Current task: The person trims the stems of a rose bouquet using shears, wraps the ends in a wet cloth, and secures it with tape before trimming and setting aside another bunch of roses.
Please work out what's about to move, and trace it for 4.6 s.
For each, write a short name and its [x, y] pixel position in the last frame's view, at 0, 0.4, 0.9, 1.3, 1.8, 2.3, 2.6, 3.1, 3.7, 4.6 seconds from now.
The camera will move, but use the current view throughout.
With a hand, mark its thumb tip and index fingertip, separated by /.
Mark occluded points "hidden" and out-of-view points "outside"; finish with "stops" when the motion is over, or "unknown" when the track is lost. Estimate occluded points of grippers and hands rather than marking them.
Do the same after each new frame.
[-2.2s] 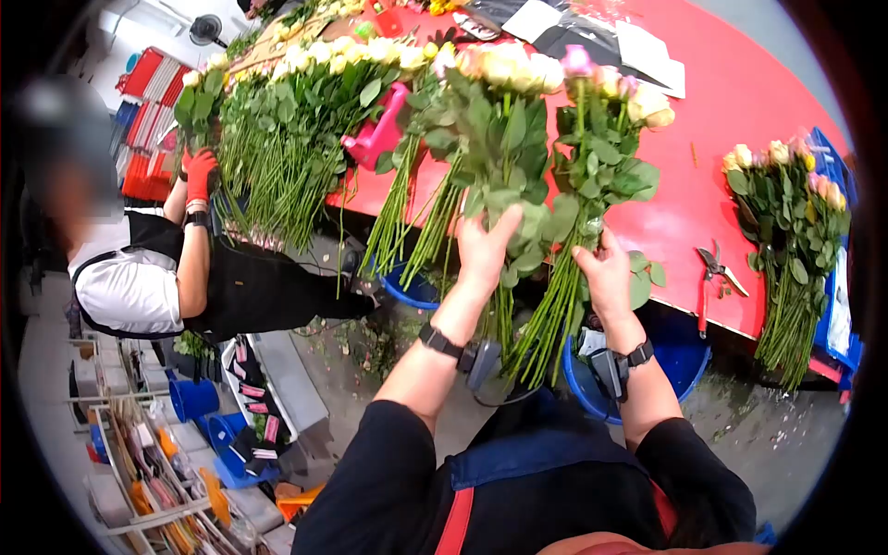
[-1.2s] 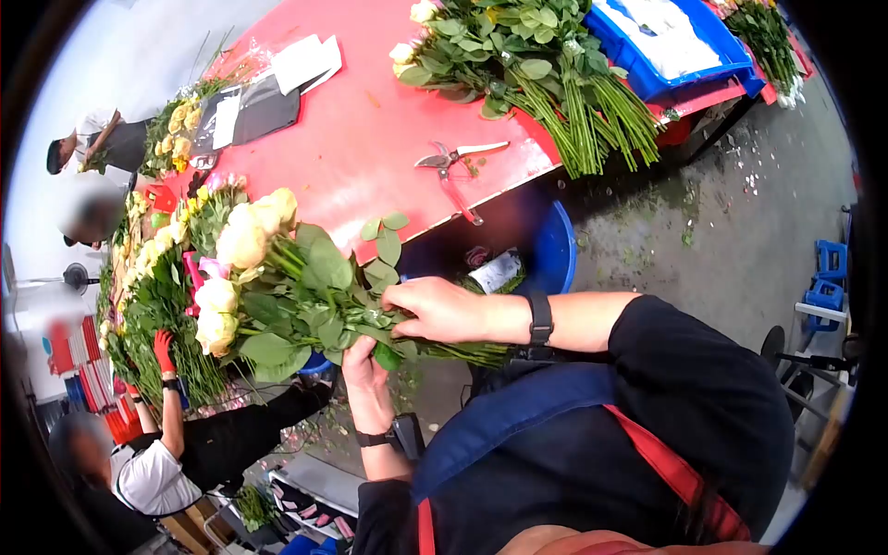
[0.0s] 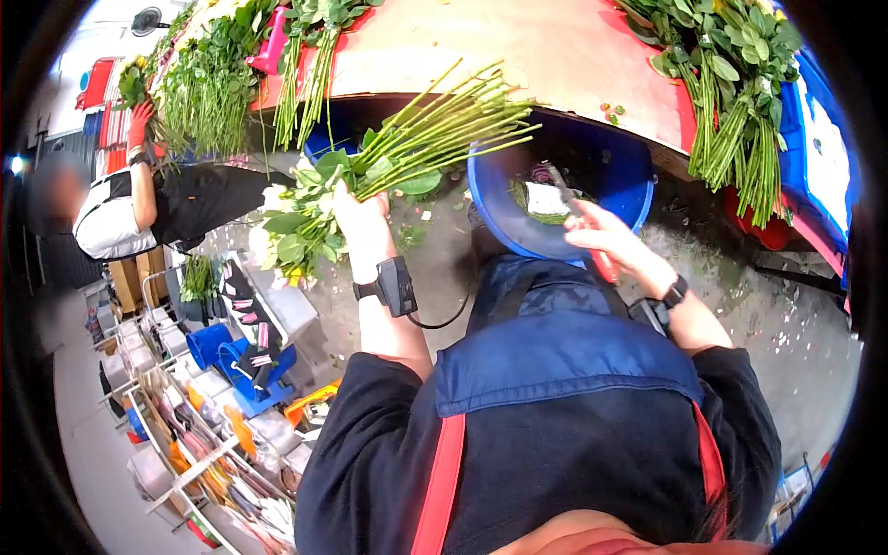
red-handled pruning shears: [580, 219] [564, 188] [568, 219] [567, 207] [570, 230] [551, 195] [556, 210] [545, 201] [557, 204] [550, 183]
cream and pale pink rose bouquet: [368, 180] [408, 167] [392, 166] [401, 173] [411, 171] [416, 172] [412, 173] [415, 181] [417, 180] [415, 188]
left hand: [363, 176]/[359, 160] [428, 167]/[417, 154] [434, 158]/[414, 140] [439, 177]/[421, 153] [425, 175]/[415, 161] [427, 185]/[420, 167] [416, 189]/[411, 172] [418, 198]/[411, 178] [419, 195]/[414, 176] [425, 197]/[419, 176]
right hand: [571, 234]/[566, 202] [546, 184]/[545, 185] [557, 213]/[552, 215] [554, 210]/[551, 205] [562, 231]/[557, 228] [544, 201]/[541, 195] [546, 219]/[548, 215] [534, 204]/[530, 169] [546, 212]/[544, 180] [540, 203]/[536, 174]

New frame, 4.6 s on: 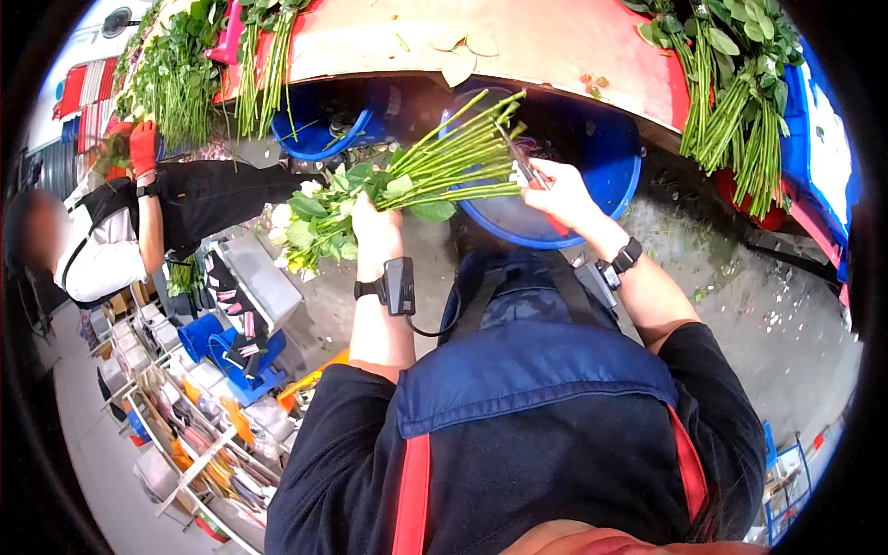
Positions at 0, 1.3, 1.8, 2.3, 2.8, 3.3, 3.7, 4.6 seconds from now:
red-handled pruning shears: [531, 178] [540, 168] [564, 60] stops
cream and pale pink rose bouquet: [382, 191] [378, 198] [362, 174] [410, 137] [505, 26] outside [634, 14] [634, 14]
yellow and pink rose bouquet: [266, 39] [266, 39] [266, 39] [266, 39] [266, 39] [266, 39] [266, 39] [251, 26]
left hand: [394, 198]/[386, 174] [394, 205]/[389, 183] [412, 183]/[385, 155] [449, 127]/[432, 114] [578, 33]/[569, 19] [547, 7]/[548, 13] [269, 49]/[236, 51] [284, 96]/[262, 83]
right hand: [520, 204]/[516, 169] [530, 178]/[534, 167] [568, 88]/[556, 59] [626, 196]/[618, 204] [638, 159]/[687, 100] [653, 85]/[677, 56] [392, 47]/[396, 49] [330, 31]/[334, 28]

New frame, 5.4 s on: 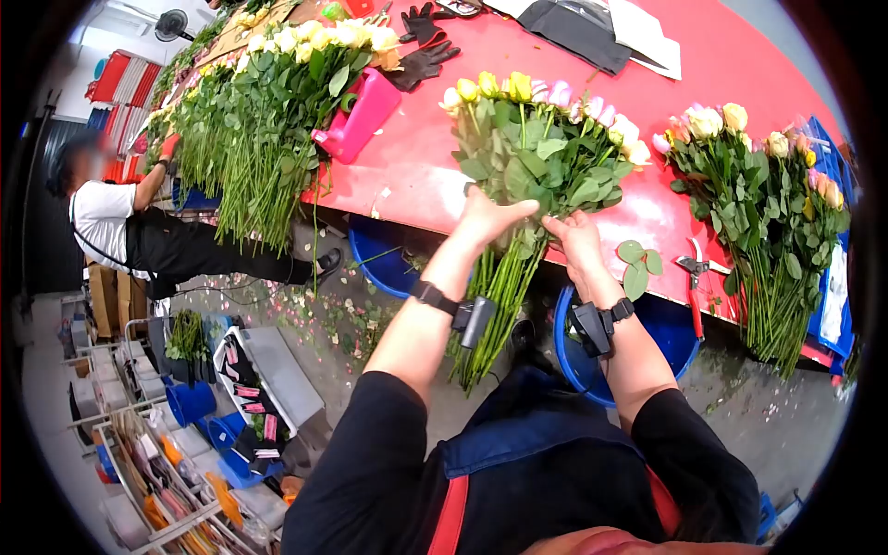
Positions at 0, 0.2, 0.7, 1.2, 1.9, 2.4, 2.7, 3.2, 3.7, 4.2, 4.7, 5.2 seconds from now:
red-handled pruning shears: [698, 273] [698, 273] [698, 273] [698, 273] [698, 277] [704, 302] [660, 389] [633, 431] [616, 429] [617, 440] [638, 428] [630, 432]
yellow and pink rose bouquet: [527, 187] [534, 188] [538, 247] [546, 328] [429, 401] [401, 402] [353, 453] outside [483, 403] [490, 369] [500, 369] [498, 368]
left hand: [527, 206]/[499, 180] [543, 215]/[513, 189] [554, 319]/[533, 268] [574, 413]/[565, 367] [444, 413]/[447, 387] [442, 391]/[428, 378] [358, 458]/[336, 448] outside [483, 408]/[497, 399] [499, 371]/[500, 369] [518, 377]/[500, 369] [515, 376]/[501, 365]
right hand: [544, 219]/[553, 208] [544, 228]/[551, 202] [563, 293]/[561, 273] [593, 389]/[582, 363] [690, 322]/[719, 273] [702, 335]/[711, 307] [669, 420]/[671, 385] [642, 470]/[631, 429] [618, 465]/[611, 433] [614, 467]/[620, 432] [635, 455]/[630, 439] [630, 451]/[621, 438]

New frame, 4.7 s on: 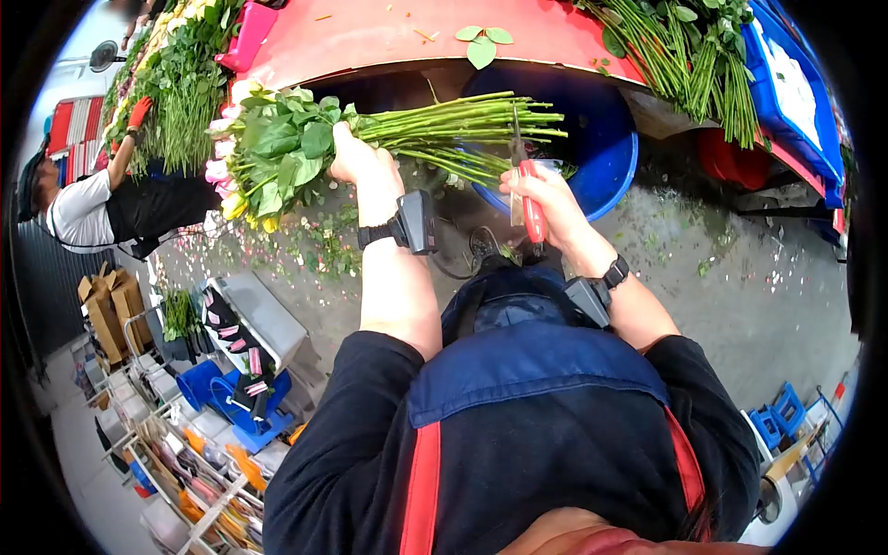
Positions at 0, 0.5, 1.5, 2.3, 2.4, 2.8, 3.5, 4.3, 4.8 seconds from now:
red-handled pruning shears: [524, 169] [529, 186] [512, 181] [511, 166] [513, 164] [510, 170] [518, 155] [516, 160] [518, 146]
left hand: [343, 124]/[341, 136] [333, 119]/[334, 126] [337, 121]/[336, 114] [351, 130]/[340, 122] [344, 127]/[339, 123] [326, 124]/[349, 119] [339, 127]/[352, 123] [334, 130]/[346, 123] [386, 141]/[360, 129]
right hand: [513, 181]/[507, 173] [519, 193]/[510, 189] [501, 191]/[494, 182] [494, 170]/[484, 156] [497, 167]/[488, 152] [500, 186]/[497, 165] [502, 166]/[496, 148] [500, 177]/[497, 161] [502, 160]/[494, 132]

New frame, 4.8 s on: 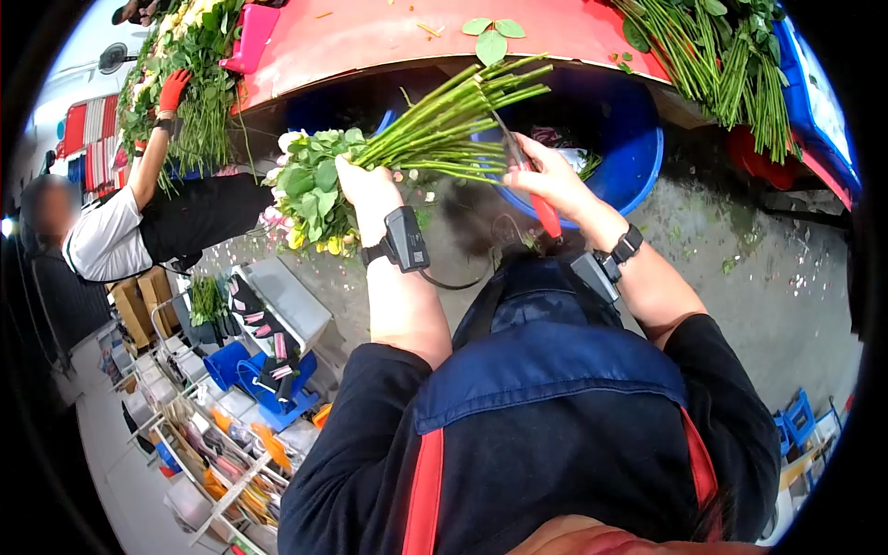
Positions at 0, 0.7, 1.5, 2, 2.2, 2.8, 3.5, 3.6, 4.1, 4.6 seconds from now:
red-handled pruning shears: [524, 169] [533, 170] [535, 168] [521, 156] [530, 158] outside outside stops
yellow and pink rose bouquet: [364, 164] [373, 169] [386, 187] [391, 196] [391, 198] [367, 190] outside outside hidden hidden
left hand: [391, 156]/[363, 144] [387, 166]/[375, 152] [369, 173]/[380, 159] [374, 184]/[387, 172] [374, 185]/[387, 172] [354, 195]/[364, 192] [617, 14]/outside [699, 2]/outside unknown
right hand: [508, 181]/[503, 146] [519, 184]/[517, 137] [525, 182]/[521, 143] [519, 172]/[509, 150] [521, 175]/[515, 139] [500, 17]/outside [652, 198]/[662, 148] [704, 203]/[718, 134] unknown

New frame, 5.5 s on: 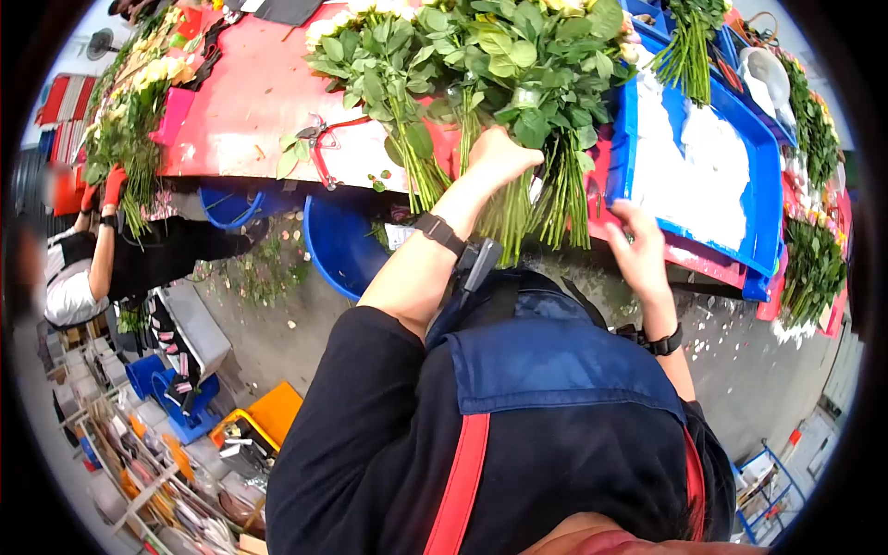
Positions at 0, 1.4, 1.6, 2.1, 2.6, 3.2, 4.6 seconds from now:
mixed pastel rose bouquet: [516, 111] [763, 44] [736, 36] [722, 40] stops
small leafy rose bunch: [461, 76] [461, 76] [461, 76] [461, 76] [468, 101] [399, 95] [423, 99]
left hand: [537, 158]/[513, 142] [485, 182]/[473, 175] [491, 175]/[472, 171] [482, 133]/[448, 129] [487, 151]/[452, 135] [413, 140]/[394, 126] [541, 180]/[499, 141]
right hand: [612, 224]/[619, 206] [743, 88]/[737, 78] [726, 77]/[719, 73] [731, 102]/[731, 102] [594, 199]/[596, 182] [561, 201]/[576, 190] [568, 201]/[572, 191]

